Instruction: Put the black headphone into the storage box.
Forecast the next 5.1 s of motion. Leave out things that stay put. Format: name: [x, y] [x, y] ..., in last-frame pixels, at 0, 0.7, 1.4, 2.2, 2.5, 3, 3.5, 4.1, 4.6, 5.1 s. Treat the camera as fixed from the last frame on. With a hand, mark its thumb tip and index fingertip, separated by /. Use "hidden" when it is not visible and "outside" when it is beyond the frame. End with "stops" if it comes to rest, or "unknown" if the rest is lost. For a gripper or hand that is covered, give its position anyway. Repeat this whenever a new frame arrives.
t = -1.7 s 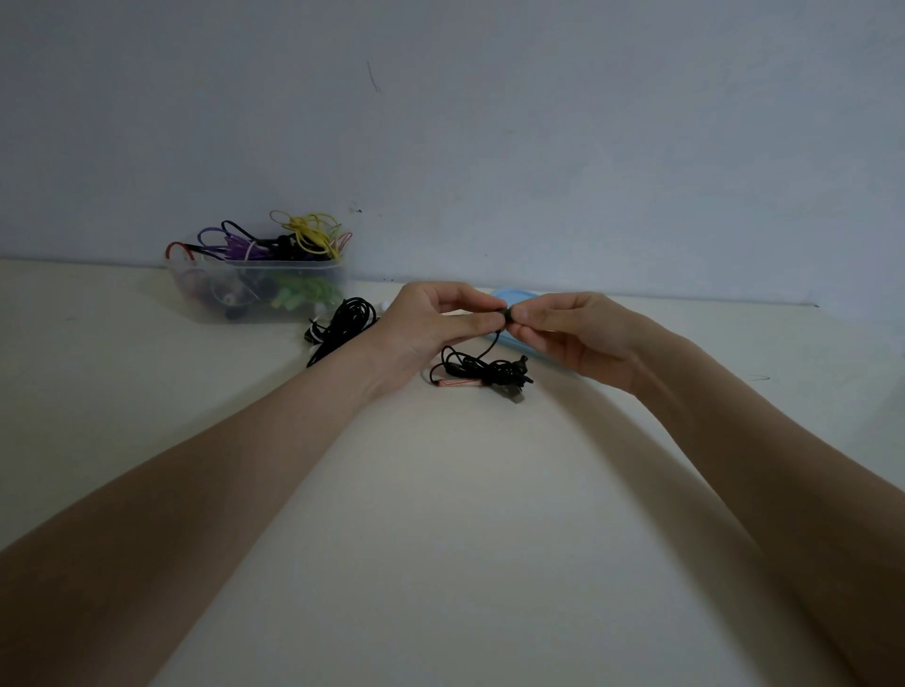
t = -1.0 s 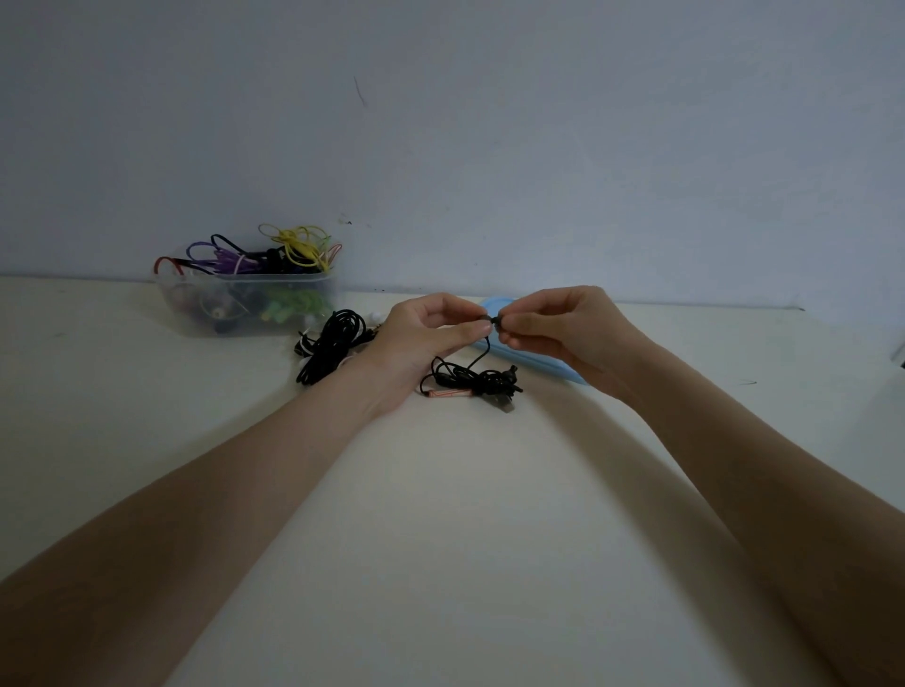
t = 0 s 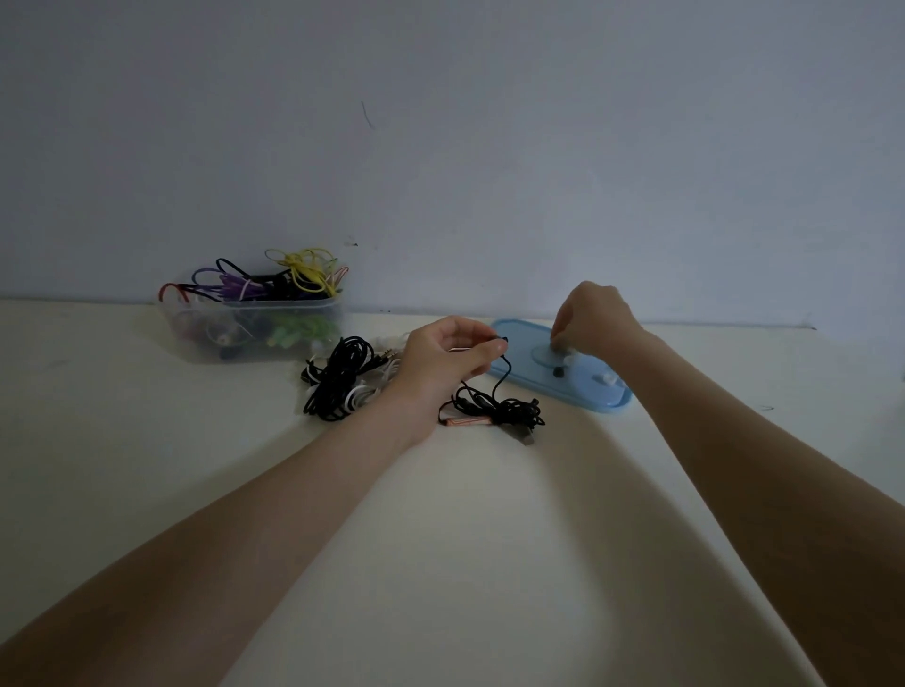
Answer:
left hand: [505, 342]/[498, 336] [492, 332]/[484, 325] [500, 338]/[492, 326] [491, 338]/[493, 328] [492, 339]/[489, 328] [497, 347]/[500, 335] [495, 346]/[499, 329] [490, 345]/[499, 325] [487, 337]/[486, 323] [499, 333]/[499, 324]
right hand: [555, 344]/[557, 333] [509, 326]/[500, 321] [507, 329]/[498, 326] [509, 336]/[501, 328] [509, 333]/[498, 328] [515, 342]/[501, 336] [509, 341]/[497, 333] [507, 341]/[489, 336] [506, 327]/[499, 324] [529, 302]/[528, 305]

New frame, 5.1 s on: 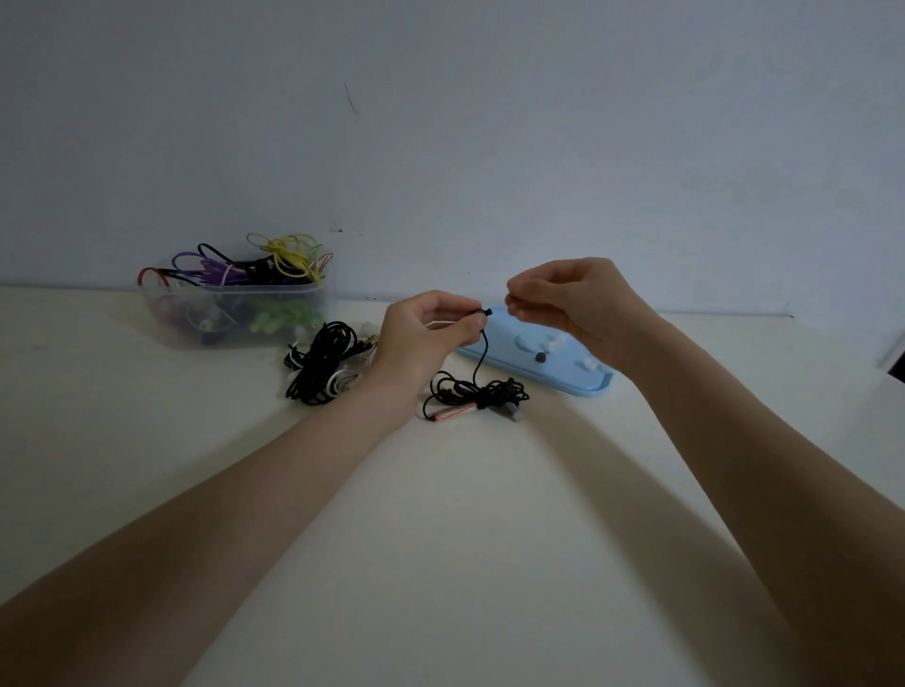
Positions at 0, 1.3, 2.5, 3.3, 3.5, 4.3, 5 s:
white ear tip: [552, 346] [500, 317] [489, 310] [477, 316] [484, 320] [485, 323] [494, 342]
left hand: [481, 319]/[481, 309] [492, 333]/[491, 325] [479, 321]/[483, 309] [481, 327]/[477, 313] [480, 332]/[487, 319] [484, 328]/[488, 328] [491, 343]/[498, 332]
right hand: [511, 287]/[510, 291] [505, 316]/[501, 310] [496, 317]/[479, 313] [482, 318]/[479, 322] [487, 316]/[480, 320] [487, 310]/[486, 318] [609, 366]/[603, 345]

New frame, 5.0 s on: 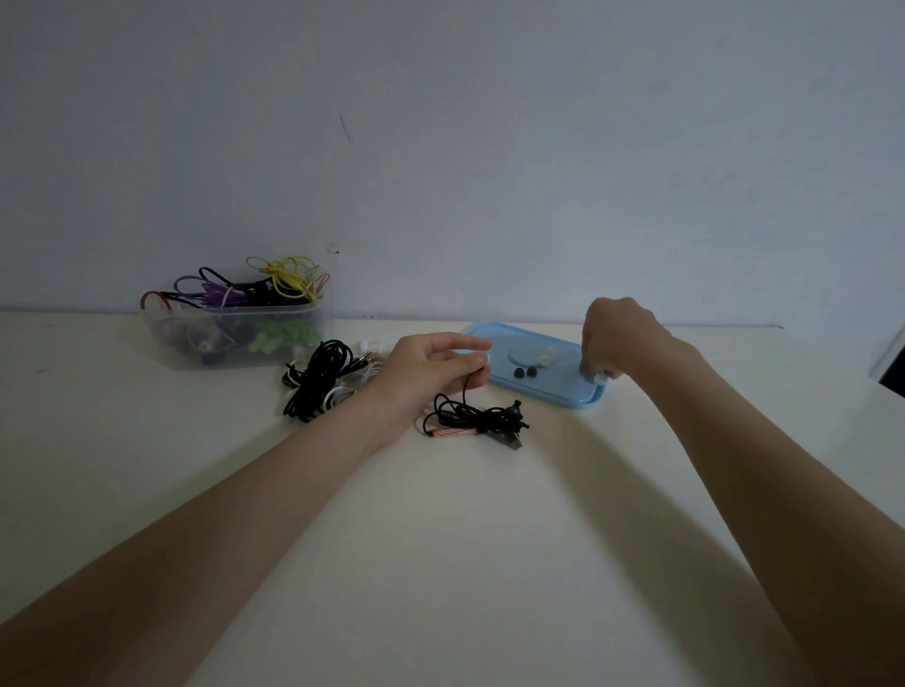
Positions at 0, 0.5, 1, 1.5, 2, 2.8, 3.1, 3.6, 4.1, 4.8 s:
black earphones with pink remote: [478, 418] [479, 418] [478, 418] [479, 418] [480, 417] [486, 415] [507, 407] [447, 378] [452, 369] [450, 370]
white ear tip: [600, 378] [600, 378] [544, 368] [482, 356] hidden hidden hidden [497, 359] [483, 361] [482, 355]
left hand: [483, 359]/[490, 348] [484, 358]/[496, 352] [474, 361]/[495, 348] [475, 353]/[495, 348] [478, 355]/[491, 354] [527, 360]/[528, 363] [522, 430]/[534, 409] [472, 353]/[473, 338] [479, 346]/[490, 330] [483, 366]/[480, 353]
right hand: [601, 379]/[593, 358] [574, 367]/[583, 352] [571, 359]/[563, 358] [490, 361]/[493, 354] [497, 334]/[490, 338] [521, 389]/[501, 385] [530, 383]/[510, 380] [504, 367]/[491, 358] [493, 366]/[479, 365] [491, 359]/[477, 358]

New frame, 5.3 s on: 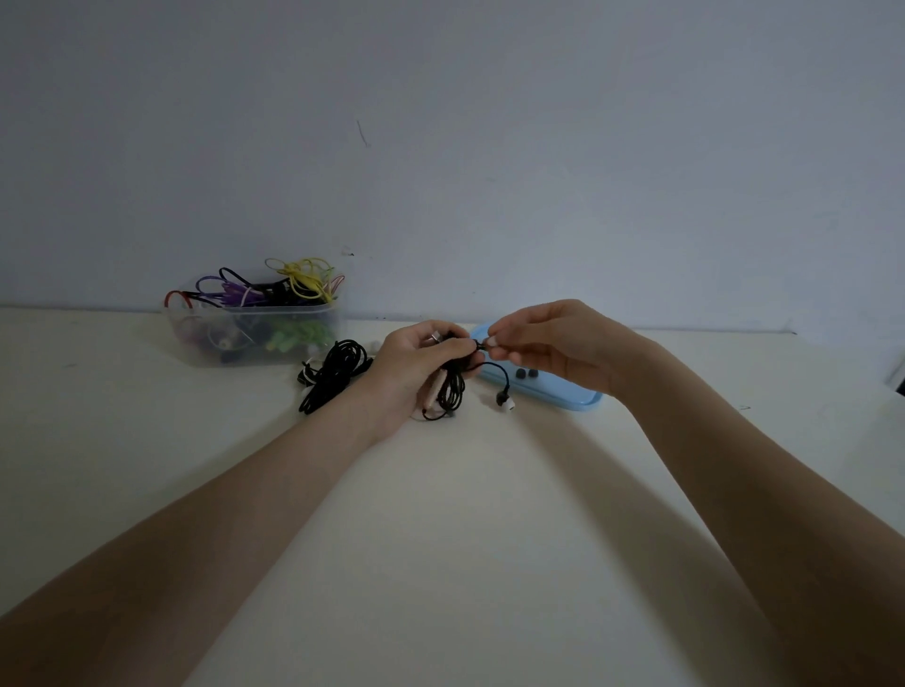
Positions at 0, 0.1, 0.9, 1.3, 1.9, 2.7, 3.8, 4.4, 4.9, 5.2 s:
black earphones with pink remote: [454, 380] [454, 380] [470, 381] [475, 387] [473, 383] [470, 380] [455, 386] [358, 210] [258, 277] [263, 288]
white ear tip: [491, 341] [490, 342] [486, 336] [492, 341] [488, 336] [485, 328] [477, 345] [381, 190] hidden hidden
left hand: [473, 343]/[471, 340] [472, 341]/[470, 338] [475, 337]/[482, 334] [479, 341]/[489, 341] [478, 336]/[488, 336] [479, 339]/[482, 331] [469, 347]/[485, 337] [373, 184]/[382, 169] [273, 249]/[272, 268] [270, 271]/[268, 265]
right hand: [496, 340]/[489, 336] [493, 342]/[486, 336] [493, 335]/[486, 332] [497, 342]/[492, 339] [495, 338]/[487, 336] [490, 334]/[486, 328] [497, 370]/[494, 360] [390, 199]/[388, 197] [268, 247]/[274, 246] [276, 264]/[273, 268]

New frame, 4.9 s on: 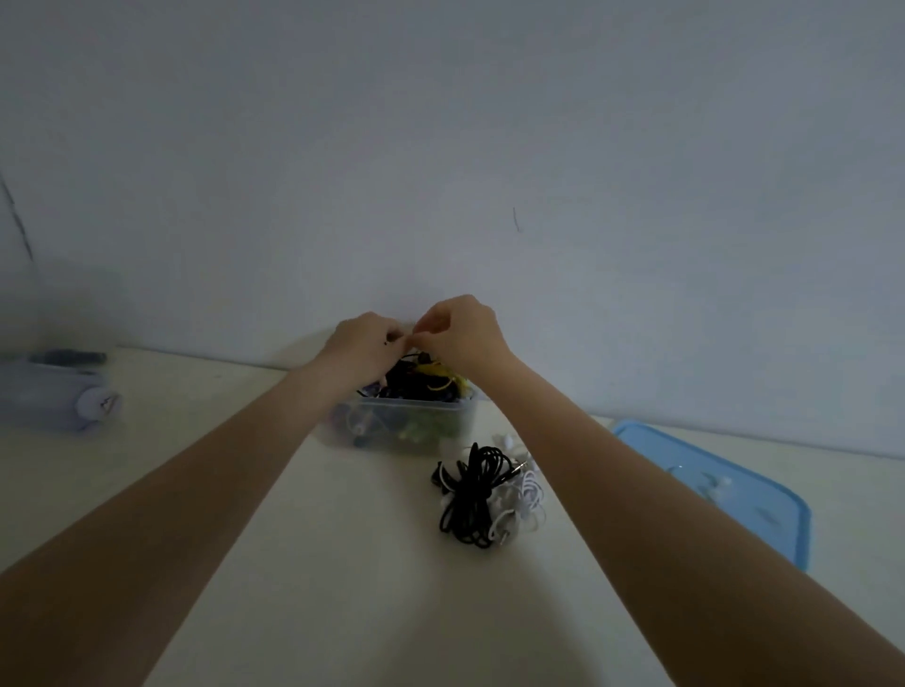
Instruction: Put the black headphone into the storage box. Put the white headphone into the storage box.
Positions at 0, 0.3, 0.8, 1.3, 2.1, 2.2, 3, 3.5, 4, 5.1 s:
black earphones with pink remote: [403, 368] [406, 379] [375, 370] stops
all-black coiled earphones: [475, 493] [475, 493] [474, 500] [469, 489] [583, 522] [581, 508] [530, 473] [527, 481] [539, 488] [555, 397]
white earphones with gray strap: [525, 482] [525, 482] [529, 457] [537, 506] [656, 404] [670, 394] [736, 311] [735, 318] [729, 372] [725, 603]
left hand: [412, 330]/[406, 346] [405, 351]/[399, 339] [502, 452]/[513, 434] [486, 469]/[492, 436] [595, 540]/[583, 466] [588, 527]/[574, 453] [504, 437]/[520, 440] [519, 473]/[525, 439] [521, 448]/[530, 455] [540, 340]/[527, 352]
right hand: [411, 332]/[413, 329] [418, 350]/[411, 351] [548, 452]/[516, 433] [557, 514]/[572, 500] [676, 381]/[663, 390] [691, 371]/[676, 383] [752, 302]/[769, 315] [751, 304]/[768, 314] [744, 361]/[761, 376] [638, 459]/[635, 473]

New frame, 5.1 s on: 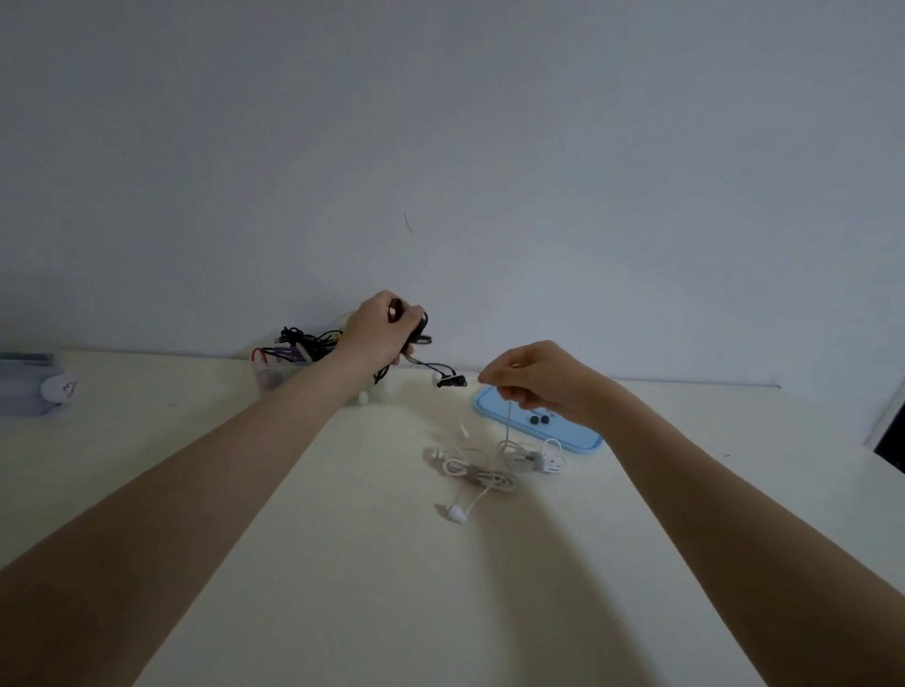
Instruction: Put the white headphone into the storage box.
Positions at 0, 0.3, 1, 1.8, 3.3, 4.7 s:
all-black coiled earphones: [410, 331] [404, 388] [430, 434] stops
white earphones with gray strap: [533, 458] [526, 439] [528, 433] [492, 472] stops
white ear tip: [558, 410] [558, 410] [558, 410] [558, 410] [503, 371] [503, 373]
left hand: [418, 306]/[411, 315] [429, 405]/[419, 389] [494, 364]/[505, 372] [514, 398]/[500, 398] [491, 377]/[497, 366] [494, 377]/[497, 375]
right hand: [484, 379]/[483, 389] [519, 355]/[513, 365] [533, 368]/[531, 374] [558, 388]/[559, 394] [509, 372]/[503, 370] [510, 373]/[500, 370]

